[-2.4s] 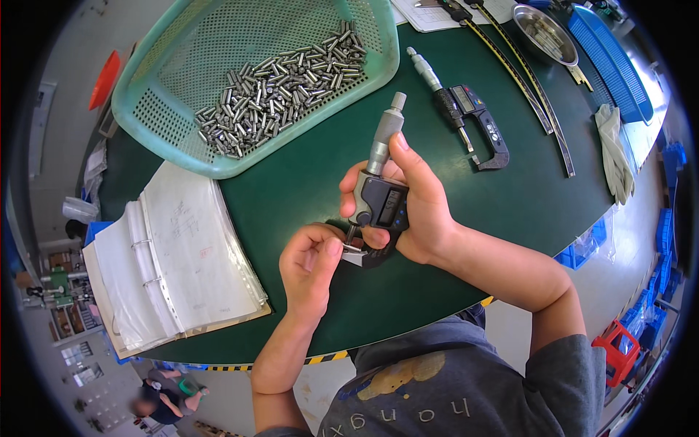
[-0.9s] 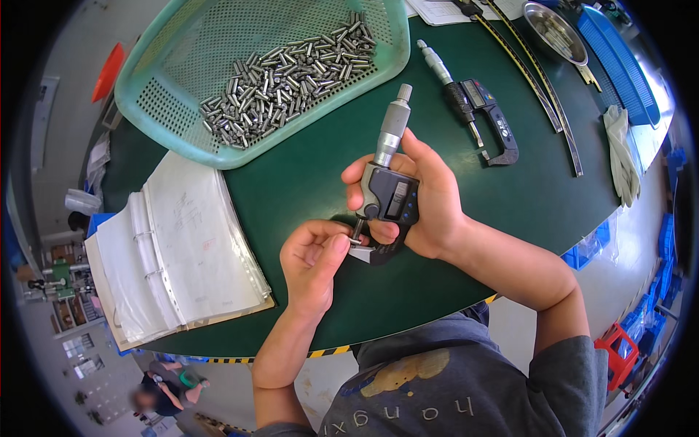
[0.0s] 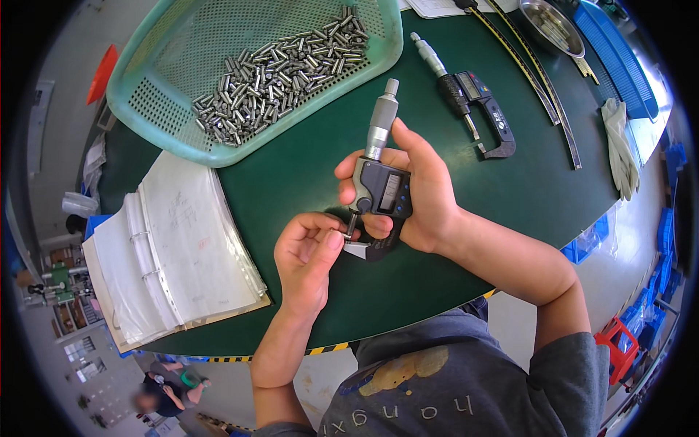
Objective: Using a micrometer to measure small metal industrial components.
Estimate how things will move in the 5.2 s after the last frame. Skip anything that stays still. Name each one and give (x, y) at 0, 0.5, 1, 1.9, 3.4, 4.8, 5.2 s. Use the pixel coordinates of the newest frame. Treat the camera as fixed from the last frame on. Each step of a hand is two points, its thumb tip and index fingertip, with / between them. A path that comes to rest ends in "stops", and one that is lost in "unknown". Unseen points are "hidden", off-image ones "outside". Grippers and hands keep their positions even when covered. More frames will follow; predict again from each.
grey digital micrometer: (379, 182) (379, 177) (276, 384) (428, 185) (411, 191) (414, 158) (407, 161)
small steel pin: (344, 235) (348, 233) (255, 180) hidden hidden hidden hidden
left hand: (335, 235)/(333, 224) (338, 234)/(334, 223) (246, 183)/(250, 179) (259, 135)/(252, 136) (331, 30)/(328, 26) (354, 200)/(353, 183) (352, 208)/(351, 195)
right hand: (397, 118)/(347, 176) (392, 115)/(351, 172) (313, 389)/(317, 362) (440, 163)/(403, 173) (446, 174)/(385, 172) (453, 94)/(389, 139) (447, 101)/(382, 144)

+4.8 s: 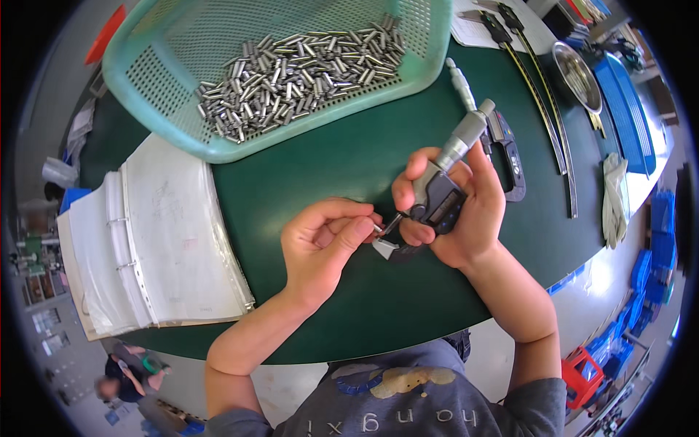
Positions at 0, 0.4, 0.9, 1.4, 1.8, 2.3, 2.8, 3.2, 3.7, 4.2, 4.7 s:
grey digital micrometer: (435, 193) (429, 196) (428, 197) (429, 194) (425, 195) (425, 198) (424, 200) (427, 200) (420, 196) (425, 198) (419, 199)
small steel pin: (376, 227) (369, 236) (366, 238) (362, 234) (367, 240) (367, 243) stops
left hand: (365, 226)/(366, 207) (361, 234)/(362, 220) (356, 235)/(358, 222) (349, 231)/(354, 219) (359, 241)/(358, 226) (355, 239)/(355, 226) (358, 247)/(360, 236) (360, 239)/(359, 240) (362, 241)/(365, 235) (362, 242)/(367, 236) (359, 243)/(362, 241)
right hand: (483, 135)/(415, 171) (477, 141)/(408, 175) (474, 139)/(404, 175) (470, 136)/(402, 172) (464, 136)/(398, 175) (469, 133)/(395, 179) (467, 137)/(394, 179) (475, 135)/(395, 181) (457, 138)/(393, 177) (465, 132)/(393, 182) (453, 139)/(390, 180)

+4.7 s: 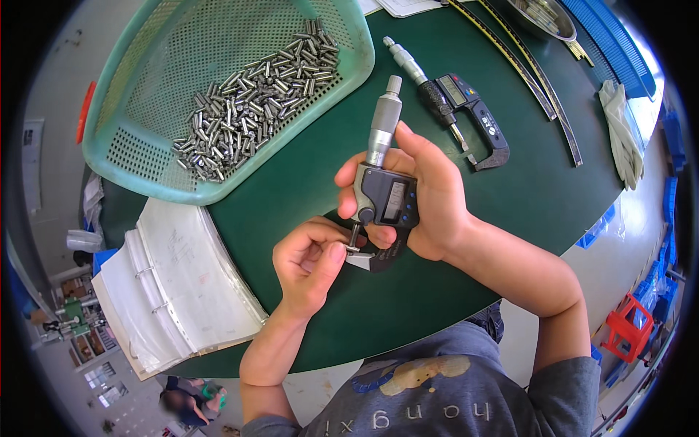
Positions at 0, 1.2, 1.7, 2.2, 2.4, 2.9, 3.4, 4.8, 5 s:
grey digital micrometer: (382, 191) (382, 192) (383, 197) (377, 208) (386, 199) (389, 187) stops
small steel pin: hidden hidden hidden hidden (309, 135) (343, 235) (347, 240) (352, 242) (357, 245)
left hand: (341, 246)/(346, 243) (341, 244)/(344, 238) (223, 96)/(218, 86) (295, 72)/(291, 64) (294, 129)/(299, 133) (326, 236)/(339, 229) (329, 238)/(342, 232) (334, 244)/(341, 234) (339, 246)/(344, 235)
right hand: (404, 120)/(349, 181) (407, 118)/(346, 184) (416, 118)/(345, 185) (403, 131)/(336, 195) (414, 122)/(342, 184) (415, 120)/(352, 174) stops

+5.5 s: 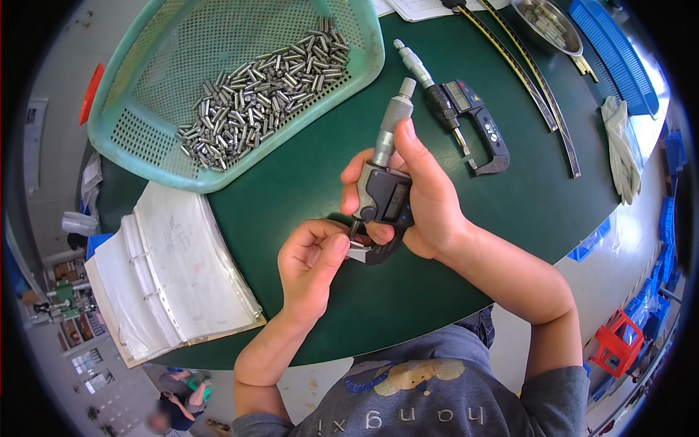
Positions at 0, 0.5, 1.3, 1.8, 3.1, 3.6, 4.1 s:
grey digital micrometer: (383, 190) (382, 188) (385, 187) (370, 198) (384, 193) stops
small steel pin: (355, 244) (353, 244) (311, 206) hidden hidden hidden hidden
left hand: (340, 240)/(343, 233) (337, 244)/(343, 232) (299, 201)/(301, 197) (271, 59)/(273, 48) (339, 243)/(339, 233) stops
right hand: (411, 117)/(351, 178) (406, 123)/(350, 176) (411, 126)/(350, 172) (392, 133)/(335, 183) (408, 129)/(353, 177) stops

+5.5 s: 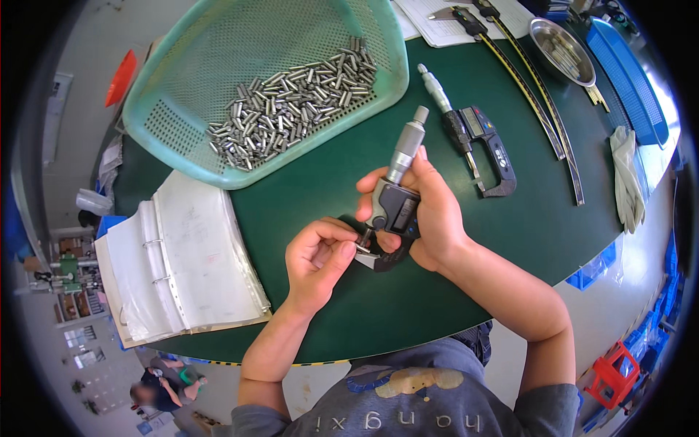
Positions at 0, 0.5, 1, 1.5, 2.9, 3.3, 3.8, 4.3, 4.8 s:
small steel pin: (362, 248) (310, 79) hidden hidden hidden hidden hidden hidden hidden
left hand: (348, 243)/(348, 235) (321, 77)/(321, 68) (337, 92)/(339, 85) (342, 241)/(342, 234) (353, 246)/(351, 238) (352, 246)/(352, 237) (354, 250)/(354, 241) (354, 250)/(354, 241) (345, 180)/(345, 174)

